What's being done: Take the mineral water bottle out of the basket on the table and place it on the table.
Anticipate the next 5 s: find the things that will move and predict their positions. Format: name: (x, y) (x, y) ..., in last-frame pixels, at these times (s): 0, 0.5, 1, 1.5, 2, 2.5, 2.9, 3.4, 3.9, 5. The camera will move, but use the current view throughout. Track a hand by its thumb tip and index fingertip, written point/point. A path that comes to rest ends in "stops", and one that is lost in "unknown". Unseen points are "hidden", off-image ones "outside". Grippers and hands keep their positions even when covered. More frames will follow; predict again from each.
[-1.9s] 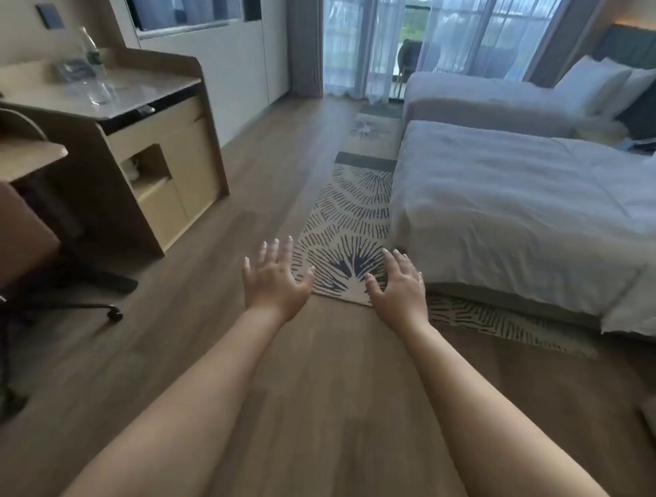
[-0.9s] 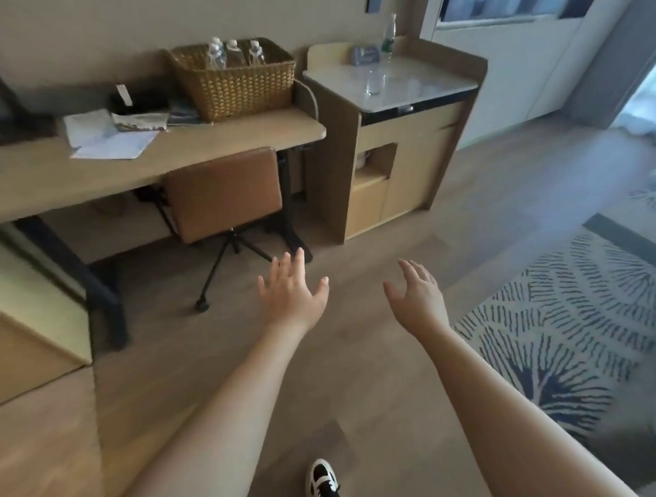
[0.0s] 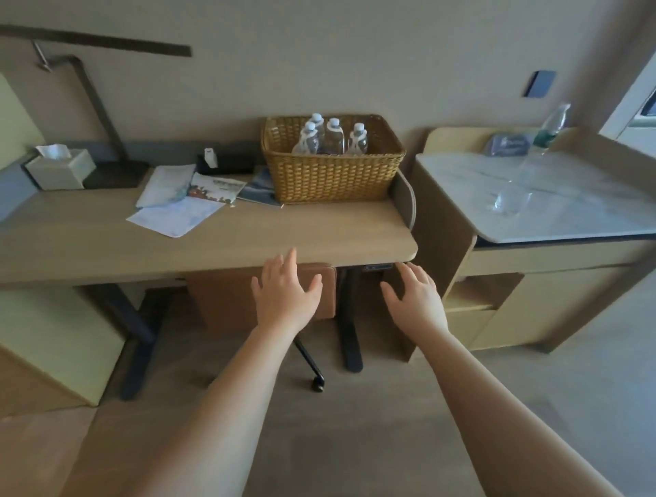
clear water bottle with blue label: (309, 141) (309, 141) (309, 141) (308, 153) (308, 146) (296, 91) (282, 137) (271, 184) stops
clear water bottle with blue label: (358, 141) (358, 141) (358, 141) (356, 155) (357, 147) (342, 100) (315, 142) (304, 188) stops
white paper bottle-neck tag: hidden hidden hidden hidden hidden hidden hidden (308, 122) (308, 122) (314, 134)
white paper bottle-neck tag: (301, 147) (301, 147) (301, 147) (305, 142) (303, 133) (286, 67) (269, 116) (262, 174) (265, 177) hidden
white paper bottle-neck tag: (355, 148) (355, 148) (355, 148) (355, 150) (356, 147) (344, 101) (319, 144) (305, 191) stops
left hand: (316, 272)/(291, 245) (320, 176)/(298, 157) (312, 133)/(295, 118) (321, 144)/(299, 133) (319, 136)/(304, 129) (307, 74)/(289, 69) (294, 120)/(274, 113) (284, 172)/(265, 167) (288, 173)/(264, 165) (324, 137)/(313, 125)
right hand: (384, 280)/(400, 259) (360, 189)/(369, 174) (356, 130)/(369, 121) (344, 142)/(363, 128) (346, 137)/(359, 125) (334, 82)/(342, 77) (308, 126)/(310, 118) (292, 178)/(300, 165) (291, 177)/(297, 155) (325, 144)/(336, 134)

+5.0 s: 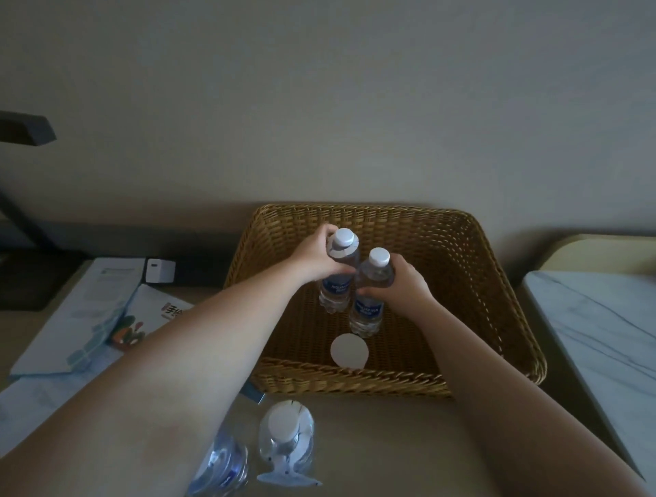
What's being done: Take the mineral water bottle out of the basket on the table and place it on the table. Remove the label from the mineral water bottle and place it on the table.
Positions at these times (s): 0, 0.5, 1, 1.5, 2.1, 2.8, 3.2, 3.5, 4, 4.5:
clear water bottle with blue label: (338, 272) (336, 264) (354, 233) (448, 419) (405, 476) (395, 457) (393, 463) (393, 469) (388, 466) (393, 453)
clear water bottle with blue label: (371, 293) (373, 288) (434, 281) (528, 447) (488, 455) (480, 429) stops
white paper bottle-neck tag: (339, 253) (334, 244) (340, 225) (458, 464) (417, 496) (407, 491) outside outside outside outside
left hand: (357, 271)/(340, 232) (354, 255)/(336, 229) (396, 207)/(341, 191) (534, 438)/(468, 365) (448, 483)/(399, 454) (443, 476)/(392, 415) outside/(386, 425) (388, 492)/(380, 448) outside/(385, 428) outside
right hand: (356, 291)/(382, 256) (358, 282)/(382, 259) (422, 269)/(469, 226) (540, 460)/(562, 385) (483, 482)/(504, 423) (492, 494)/(548, 436) (394, 495)/(418, 441) (377, 479)/(415, 415) (389, 470)/(420, 415) outside

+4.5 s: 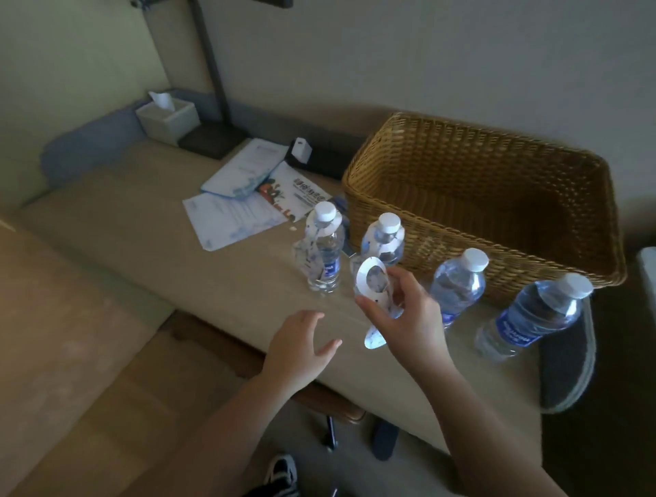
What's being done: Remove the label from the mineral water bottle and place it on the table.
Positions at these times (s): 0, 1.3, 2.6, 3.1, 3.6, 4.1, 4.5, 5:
clear water bottle with blue label: (383, 249) (383, 249) (383, 249) (383, 249) (385, 252) (383, 259) stops
white paper bottle-neck tag: (376, 302) (241, 298) stops
white paper bottle-neck tag: (309, 252) (309, 252) (253, 306) (250, 298) stops
white paper bottle-neck tag: (375, 251) (375, 251) (375, 251) (375, 251) (375, 251) (387, 271) (388, 268) (393, 262)
left hand: (341, 337)/(324, 310) (229, 320)/(209, 290) (236, 321)/(206, 291) (233, 314)/(215, 292) (376, 262)/(378, 224) (373, 272)/(383, 247) (374, 256)/(375, 226) (378, 251)/(376, 228)
right hand: (356, 299)/(377, 271) (298, 270)/(328, 260) (271, 302)/(271, 299) (283, 297)/(291, 288) (377, 267)/(407, 243) (397, 267)/(403, 232) (378, 270)/(400, 266) (407, 249)/(405, 249)

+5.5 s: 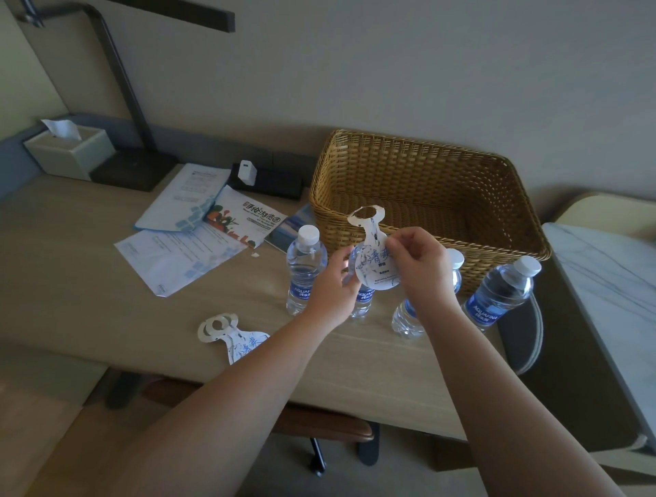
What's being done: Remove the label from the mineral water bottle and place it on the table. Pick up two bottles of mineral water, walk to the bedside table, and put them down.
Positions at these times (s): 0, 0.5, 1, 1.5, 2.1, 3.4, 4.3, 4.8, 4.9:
clear water bottle with blue label: (305, 271) (305, 271) (305, 271) (305, 271) (305, 271) (337, 296) outside outside outside
clear water bottle with blue label: (361, 285) (364, 273) (364, 273) (364, 273) (364, 273) (387, 327) outside hidden hidden
white paper bottle-neck tag: (374, 256) (294, 302) (239, 343) (245, 337) (245, 337) (245, 337) hidden hidden hidden
left hand: (362, 272)/(352, 245) (263, 328)/(257, 305) (188, 354)/(174, 329) (210, 340)/(199, 314) (321, 265)/(288, 230) (364, 304)/(355, 271) outside unknown
right hand: (390, 239)/(387, 240) (302, 283)/(302, 286) (236, 316)/(235, 318) (257, 325)/(258, 309) (352, 280)/(385, 258) (369, 314)/(404, 306) outside unknown

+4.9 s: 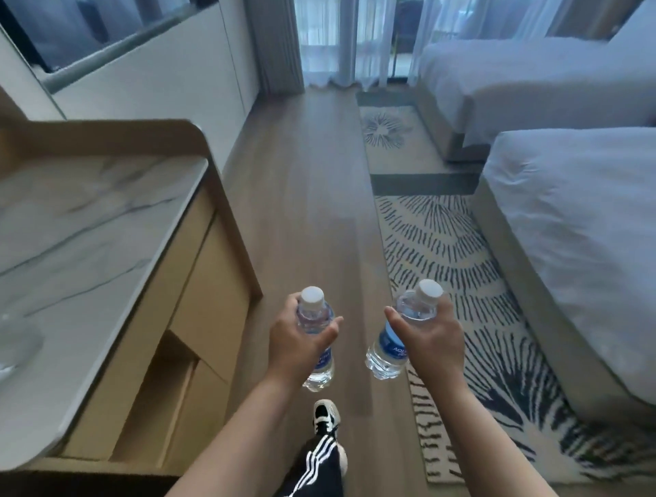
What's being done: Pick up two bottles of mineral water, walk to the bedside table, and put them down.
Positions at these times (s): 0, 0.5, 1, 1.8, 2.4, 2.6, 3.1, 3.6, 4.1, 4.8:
clear water bottle with blue label: (315, 339) (351, 203) (390, 149) (410, 90) (438, 71) (459, 65) (508, 53) (559, 42) (611, 46) outside
clear water bottle with blue label: (402, 330) (411, 200) (438, 143) (447, 91) (470, 75) (488, 68) (528, 61) (573, 54) (629, 56) outside
left hand: (342, 322)/(319, 308) (370, 186)/(355, 175) (408, 134)/(395, 125) (424, 76)/(416, 72) (450, 57)/(445, 55) (471, 53)/(467, 50) (521, 40)/(517, 39) (571, 29)/(570, 28) (627, 34)/(627, 31) outside
right hand: (385, 312)/(413, 299) (397, 179)/(419, 175) (429, 124)/(445, 122) (442, 76)/(454, 76) (467, 59)/(478, 63) (486, 52)/(497, 56) (529, 47)/(542, 49) (577, 39)/(590, 42) (635, 42)/(647, 46) outside

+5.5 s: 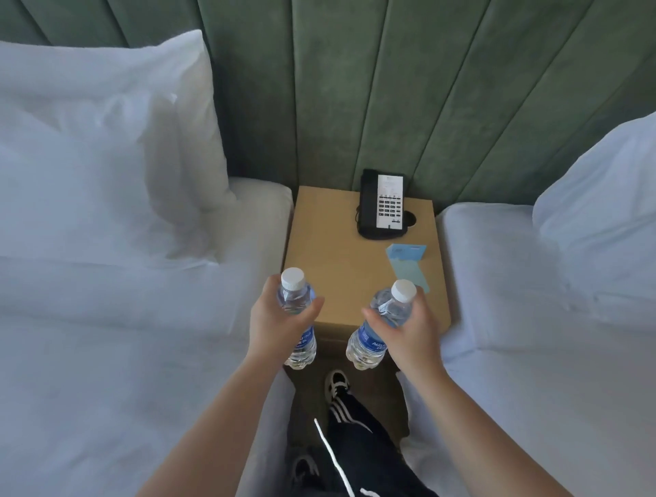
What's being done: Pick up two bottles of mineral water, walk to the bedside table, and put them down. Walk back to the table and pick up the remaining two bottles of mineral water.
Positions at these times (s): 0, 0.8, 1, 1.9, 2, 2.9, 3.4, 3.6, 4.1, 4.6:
clear water bottle with blue label: (297, 320) (310, 185) (308, 180) (309, 180) (309, 180) (309, 180) hidden hidden hidden hidden
clear water bottle with blue label: (379, 326) (351, 188) (344, 181) (338, 182) (338, 182) (338, 182) hidden hidden hidden hidden
left hand: (321, 300)/(300, 287) (326, 175)/(311, 162) (323, 173)/(310, 160) (327, 168)/(294, 156) (324, 163)/(292, 155) (438, 249)/(437, 229) (598, 461)/(608, 433) outside unknown
right hand: (366, 308)/(385, 297) (337, 177)/(353, 167) (331, 173)/(345, 163) (332, 167)/(350, 156) (339, 164)/(355, 154) (473, 279)/(491, 277) outside outside unknown

